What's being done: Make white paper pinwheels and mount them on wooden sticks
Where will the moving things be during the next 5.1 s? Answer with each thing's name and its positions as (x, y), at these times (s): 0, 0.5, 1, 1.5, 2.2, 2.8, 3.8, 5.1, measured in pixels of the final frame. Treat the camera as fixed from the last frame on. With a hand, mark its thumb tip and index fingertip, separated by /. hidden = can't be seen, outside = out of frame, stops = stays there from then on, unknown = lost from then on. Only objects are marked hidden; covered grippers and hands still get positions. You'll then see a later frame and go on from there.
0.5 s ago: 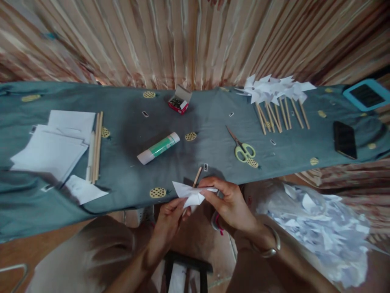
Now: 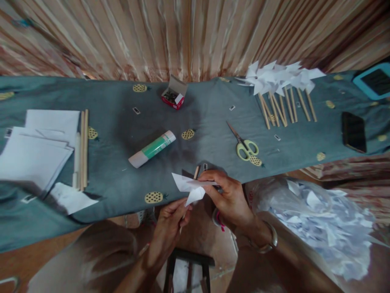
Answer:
white paper pinwheel: (193, 186) (194, 184) (196, 181) (195, 181) (196, 180) (196, 176) (198, 168) (198, 168)
wooden stick: (188, 200) (189, 200) (188, 201) (189, 200) (189, 200) (189, 203) (190, 220) (192, 220)
left hand: (191, 201)/(193, 206) (191, 200)/(193, 208) (191, 200)/(194, 207) (190, 201)/(194, 207) (189, 200)/(194, 209) (191, 200)/(195, 205) (197, 213)/(198, 201) (198, 213)/(202, 204)
right hand: (203, 184)/(198, 182) (206, 181)/(198, 178) (205, 178)/(200, 176) (204, 179)/(200, 177) (205, 178)/(200, 177) (201, 174)/(197, 173) (197, 169)/(199, 166) (198, 170)/(201, 164)

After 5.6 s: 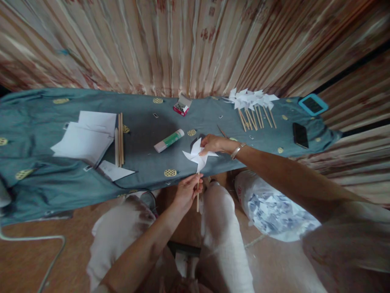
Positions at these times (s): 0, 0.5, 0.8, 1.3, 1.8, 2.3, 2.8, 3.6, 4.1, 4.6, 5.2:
white paper pinwheel: (200, 155) (200, 155) (206, 151) (213, 143) (219, 139) (219, 132) (222, 133) (217, 129) (215, 126) (222, 132) (220, 130)
wooden stick: (199, 184) (199, 185) (200, 181) (204, 171) (211, 163) (211, 156) (212, 159) (210, 156) (208, 155) (211, 159) (209, 156)
left hand: (203, 175)/(203, 176) (205, 176)/(204, 177) (206, 173)/(206, 173) (210, 165)/(209, 166) (215, 161)/(216, 161) (216, 153)/(216, 154) (219, 155)/(217, 155) (216, 156)/(212, 152) (214, 155)/(209, 151) (218, 159)/(212, 155) (215, 157)/(210, 153)
right hand: (201, 156)/(203, 153) (201, 157)/(201, 153) (205, 154)/(205, 149) (214, 145)/(214, 144) (223, 139)/(221, 139) (223, 132)/(221, 133) (224, 134)/(223, 132) (227, 132)/(227, 133) (221, 135)/(220, 138) (236, 129)/(232, 133) (233, 132)/(232, 137)

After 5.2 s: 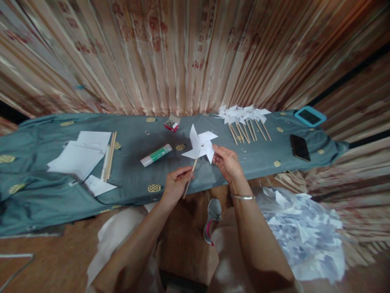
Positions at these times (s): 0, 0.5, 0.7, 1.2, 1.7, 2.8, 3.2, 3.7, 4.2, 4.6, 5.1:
white paper pinwheel: (202, 145) (198, 143) (198, 143) (198, 143) (201, 145) (197, 144) (195, 142) (193, 142) (198, 145) (202, 148) (200, 147)
right hand: (212, 146)/(214, 151) (205, 150)/(207, 153) (202, 152)/(204, 154) (221, 144)/(221, 149) (214, 144)/(216, 146) (209, 146)/(211, 151) (204, 149)/(204, 154) (203, 153)/(199, 158) (215, 144)/(212, 145) (213, 145)/(212, 145) (211, 148)/(211, 148)

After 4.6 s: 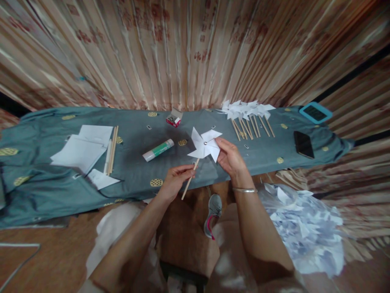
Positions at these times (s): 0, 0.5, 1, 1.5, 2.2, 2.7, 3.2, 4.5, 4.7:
white paper pinwheel: (205, 143) (203, 142) (200, 140) (200, 140) (199, 140) (202, 142) (203, 143) (199, 140) (198, 139)
right hand: (216, 140)/(215, 140) (214, 143)/(214, 143) (208, 146)/(209, 142) (204, 148)/(205, 145) (199, 150)/(201, 148) (221, 136)/(217, 140) (217, 139)/(220, 141) (203, 149)/(205, 148) (202, 150)/(203, 150)

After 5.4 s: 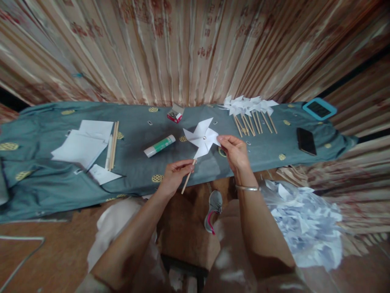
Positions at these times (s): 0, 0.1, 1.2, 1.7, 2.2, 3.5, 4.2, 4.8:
white paper pinwheel: (203, 138) (203, 137) (195, 132) (195, 132) (199, 135) (199, 137) (195, 135) (194, 134)
right hand: (217, 138)/(219, 139) (216, 138)/(218, 140) (200, 147)/(203, 149) (195, 150)/(197, 151) (224, 135)/(225, 140) (212, 140)/(213, 140) (204, 143)/(207, 139) (200, 145)/(204, 141)

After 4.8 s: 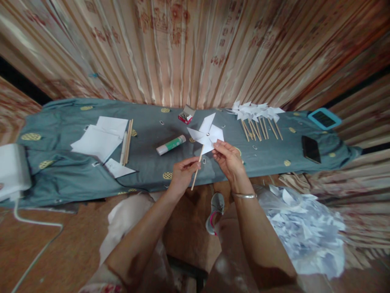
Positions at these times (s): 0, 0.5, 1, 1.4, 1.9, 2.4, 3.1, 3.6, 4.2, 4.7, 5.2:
white paper pinwheel: (207, 134) (204, 133) (210, 137) (208, 136) (204, 133) (203, 132) (199, 126) (211, 116) (235, 111) stops
wooden stick: (199, 162) (197, 162) (201, 165) (200, 164) (198, 162) (197, 161) (196, 157) (210, 145) (244, 133) (242, 135) (239, 130)
left hand: (203, 163)/(201, 159) (201, 162)/(199, 158) (205, 165)/(204, 162) (205, 165)/(202, 160) (202, 162)/(199, 158) (201, 162)/(199, 157) (198, 157)/(198, 152) (206, 156)/(200, 145) (211, 164)/(208, 155) stops
right hand: (212, 145)/(216, 142) (230, 137)/(228, 146) (223, 138)/(225, 138) (221, 140)/(222, 141) (214, 143)/(215, 143) (209, 146)/(211, 146) (196, 157)/(197, 158) (207, 140)/(209, 143) (239, 125)/(241, 127) (236, 124)/(240, 126) (237, 120)/(242, 123)

